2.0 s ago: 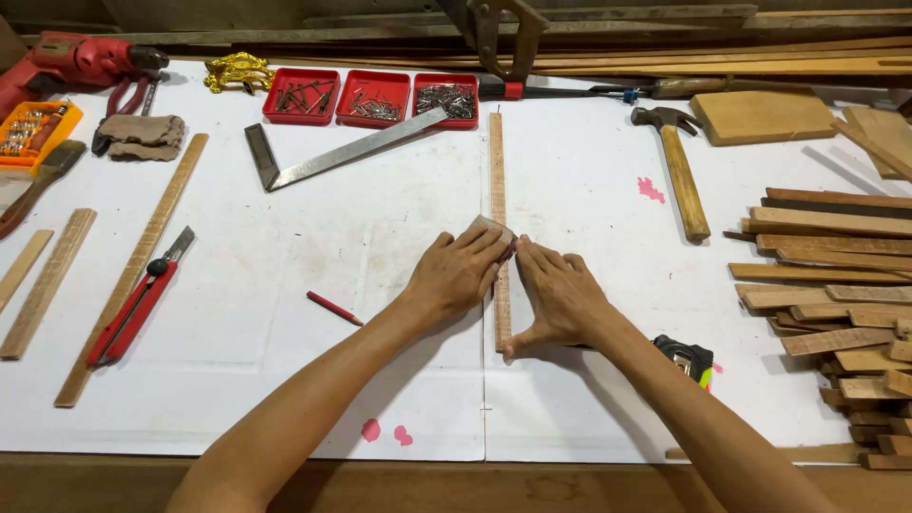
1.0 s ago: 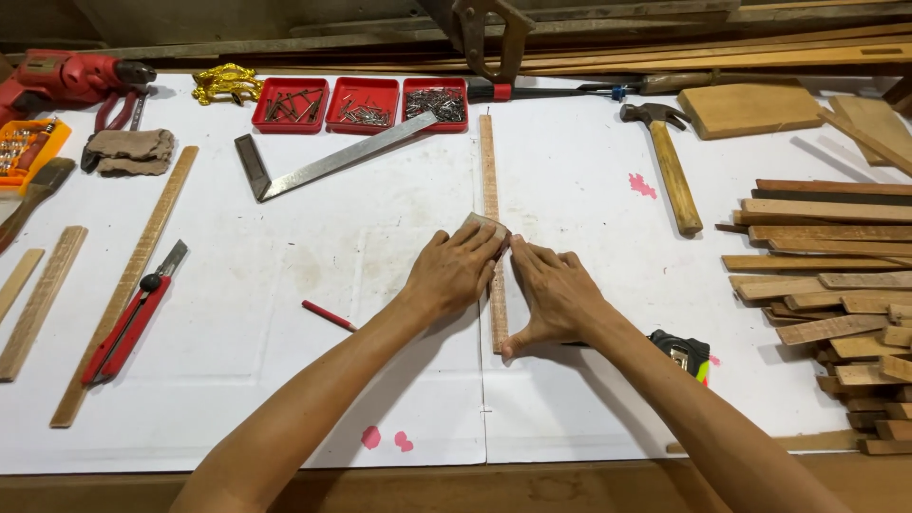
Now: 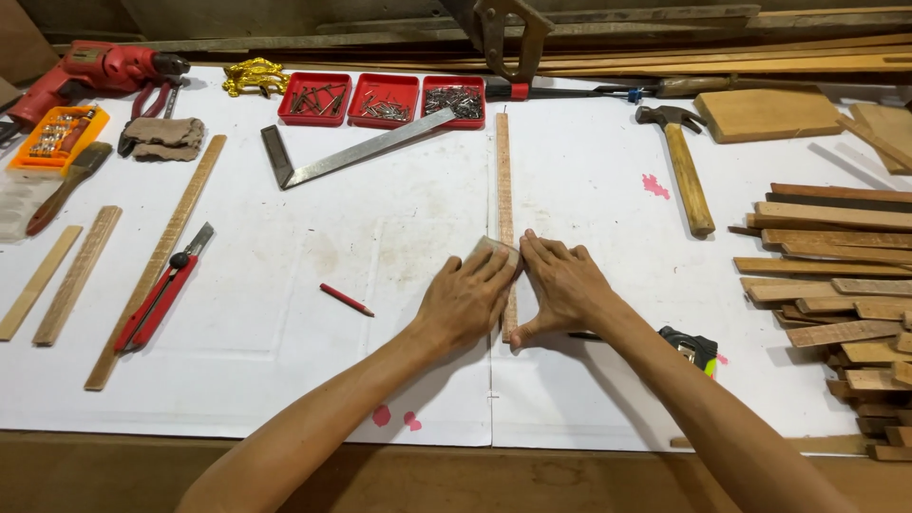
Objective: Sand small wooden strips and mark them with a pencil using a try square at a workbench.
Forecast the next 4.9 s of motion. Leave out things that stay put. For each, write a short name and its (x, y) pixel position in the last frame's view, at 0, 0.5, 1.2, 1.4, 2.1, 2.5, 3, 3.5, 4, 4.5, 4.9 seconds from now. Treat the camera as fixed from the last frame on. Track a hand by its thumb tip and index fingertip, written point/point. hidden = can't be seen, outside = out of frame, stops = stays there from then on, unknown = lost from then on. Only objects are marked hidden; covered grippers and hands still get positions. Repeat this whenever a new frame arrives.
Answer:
folded sandpaper: (496, 258) (496, 241) (499, 178) (496, 215) (492, 177) (495, 129) (496, 144) (496, 283) (492, 279) (489, 202) (490, 147)
left hand: (508, 292)/(512, 258) (503, 277)/(509, 247) (506, 206)/(512, 183) (507, 245)/(510, 220) (503, 208)/(505, 185) (502, 158)/(507, 141) (506, 174)/(509, 154) (499, 311)/(507, 279) (498, 318)/(505, 288) (494, 235)/(501, 211) (494, 177)/(502, 154)
right hand: (517, 359)/(530, 244) (513, 323)/(521, 229) (509, 271)/(529, 181) (508, 271)/(530, 194) (505, 254)/(514, 176) (509, 209)/(520, 132) (502, 210)/(516, 148) (516, 342)/(520, 272) (509, 348)/(519, 282) (498, 267)/(515, 209) (497, 214)/(517, 158)

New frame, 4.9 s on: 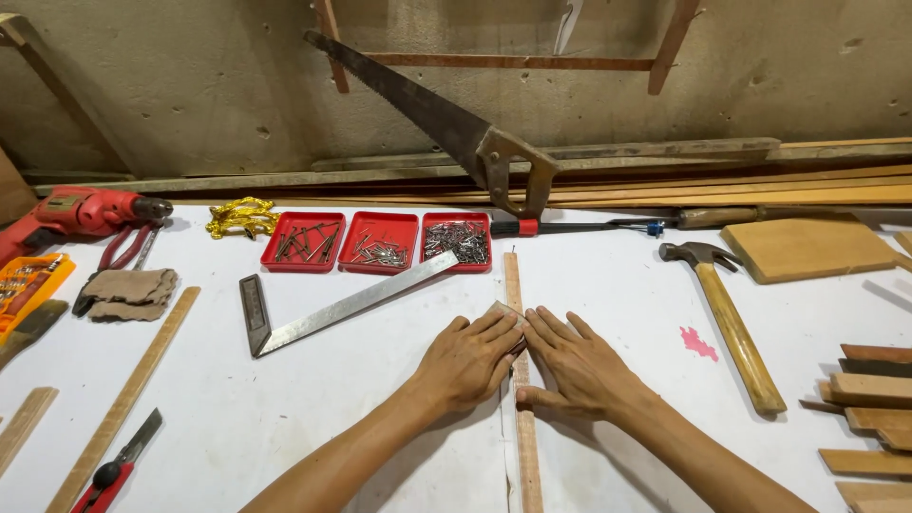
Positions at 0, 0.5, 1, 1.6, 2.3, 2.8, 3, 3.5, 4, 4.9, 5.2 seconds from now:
folded sandpaper: (503, 319) (502, 276) (502, 299) (514, 364) (513, 374) (514, 351) (519, 344) (512, 419) (515, 414) (516, 417) (514, 456)
left hand: (509, 358)/(517, 326) (509, 307)/(515, 277) (511, 337)/(516, 315) (530, 417)/(536, 381) (519, 428)/(528, 399) (517, 395)/(527, 367) (521, 389)/(530, 359) (514, 501)/(526, 450) (516, 485)/(525, 440) (528, 493)/(534, 452) outside/(528, 499)
right hand: (514, 402)/(532, 322) (514, 361)/(528, 277) (512, 348)/(526, 304) (518, 488)/(559, 396) (515, 435)/(541, 358) (518, 405)/(544, 342) (511, 471)/(549, 372) outside/(550, 441) outside/(550, 419) outside/(547, 410) outside/(545, 408)

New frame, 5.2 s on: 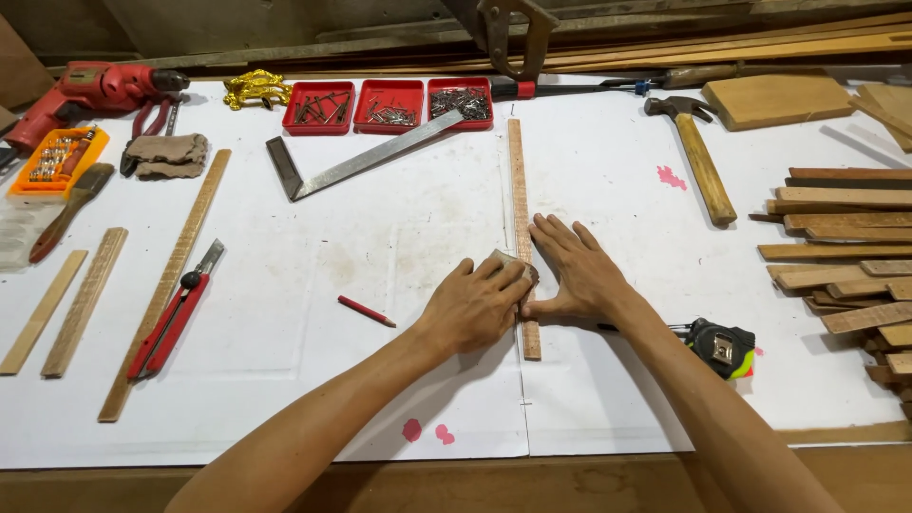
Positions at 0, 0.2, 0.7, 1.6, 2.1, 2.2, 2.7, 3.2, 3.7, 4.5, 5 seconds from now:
folded sandpaper: (512, 269) (507, 230) (506, 274) (459, 241) stops
long wooden strip: (523, 235) (523, 235) (523, 235) (520, 232) (527, 218) (529, 211) (434, 188) (211, 246) (155, 266) (170, 275) (171, 273)
left hand: (516, 307)/(523, 282) (519, 255)/(524, 230) (514, 314)/(520, 283) (541, 265)/(520, 257) (522, 234)/(526, 244) (517, 226)/(524, 240) (421, 223)/(414, 228) (175, 299)/(167, 295) (103, 310)/(93, 299) (122, 304)/(115, 291) (126, 304)/(113, 287)
right hand: (523, 322)/(537, 226) (521, 322)/(539, 221) (522, 320)/(538, 225) (552, 255)/(539, 225) (542, 277)/(541, 219) (542, 273)/(541, 214) (434, 263)/(417, 202) (191, 319)/(150, 272) (105, 331)/(76, 286) (127, 314)/(122, 258) (135, 314)/(125, 258)

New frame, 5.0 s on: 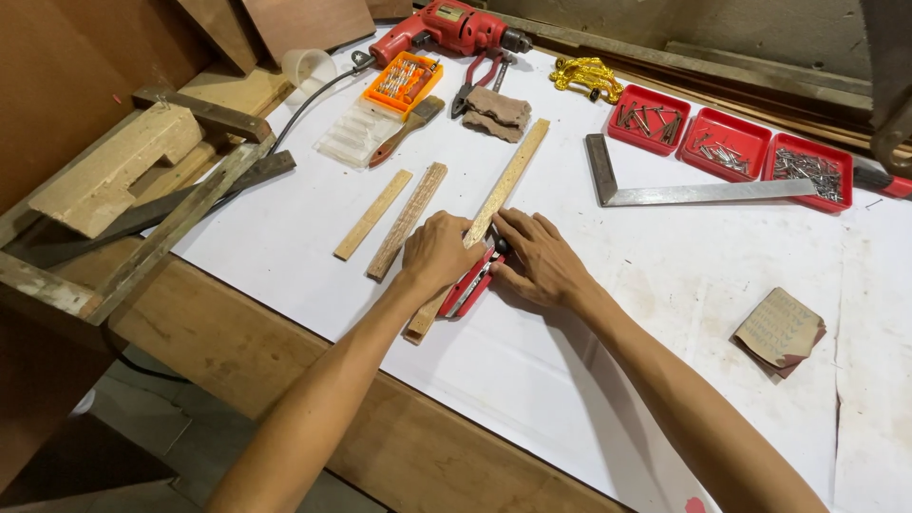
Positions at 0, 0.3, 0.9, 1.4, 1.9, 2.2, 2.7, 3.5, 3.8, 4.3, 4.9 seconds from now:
left hand: (480, 251)/(467, 228) (481, 253)/(473, 221) (491, 256)/(482, 228) (637, 294)/(641, 250) (906, 431)/outside outside outside outside outside outside outside
right hand: (492, 267)/(498, 211) (494, 268)/(490, 218) (498, 273)/(495, 225) (676, 330)/(685, 273) outside outside outside outside outside outside outside

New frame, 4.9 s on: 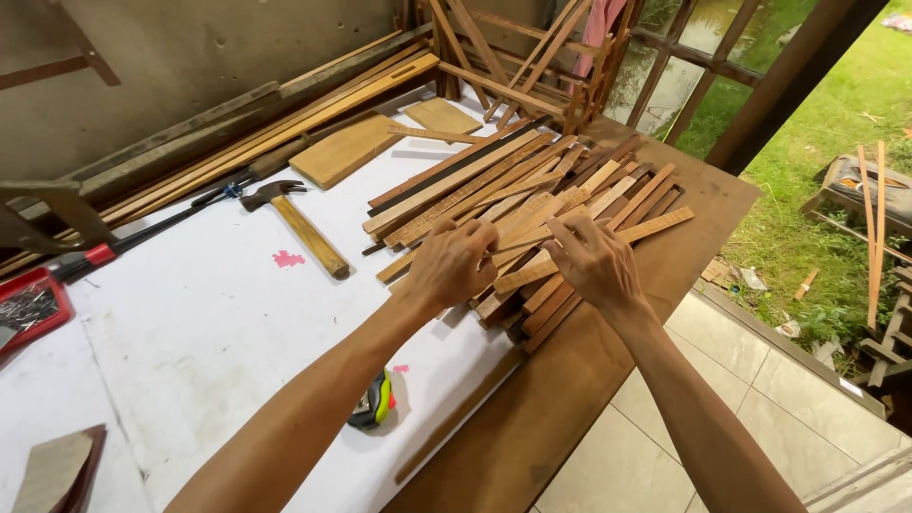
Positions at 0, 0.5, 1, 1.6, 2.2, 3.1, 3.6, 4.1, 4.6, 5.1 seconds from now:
folded sandpaper: (60, 473) (60, 473) (60, 473) (60, 473) (60, 473) (60, 473) outside outside outside outside
short wooden strip: (524, 242) (427, 309) (243, 406) outside outside outside outside outside outside outside
left hand: (489, 259)/(486, 254) (397, 335)/(384, 327) (233, 482)/(228, 460) outside outside outside outside outside outside outside
right hand: (545, 246)/(550, 223) (454, 306)/(448, 289) (261, 411)/(237, 391) outside outside outside outside outside outside outside

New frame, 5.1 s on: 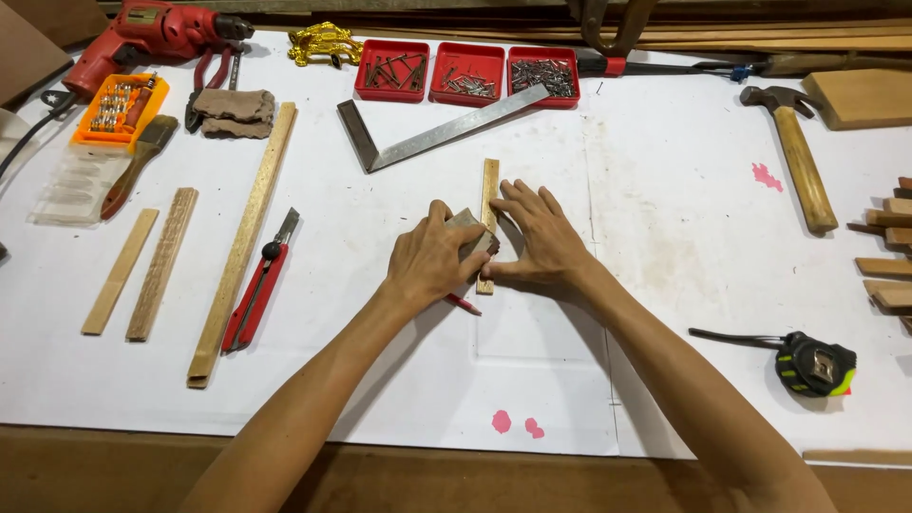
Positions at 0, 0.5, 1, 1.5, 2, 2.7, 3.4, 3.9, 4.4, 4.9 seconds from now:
folded sandpaper: (472, 235) (474, 228) (475, 199) (476, 214) (477, 214) (480, 197) (481, 192) (487, 181) (484, 237) (488, 167)
left hand: (487, 259)/(481, 233) (489, 250)/(484, 226) (489, 219)/(484, 193) (489, 235)/(487, 213) (489, 234)/(485, 207) (494, 212)/(490, 190) (496, 209)/(493, 184) (502, 197)/(499, 174) (495, 262)/(494, 235) (500, 181)/(495, 161)
right hand: (482, 277)/(496, 200) (477, 304)/(506, 209) (479, 294)/(514, 193) (481, 292)/(511, 195) (482, 294)/(513, 193) (483, 289)/(519, 185) (482, 290)/(518, 183) (483, 287)/(522, 184) (489, 291)/(512, 196) (482, 285)/(519, 186)

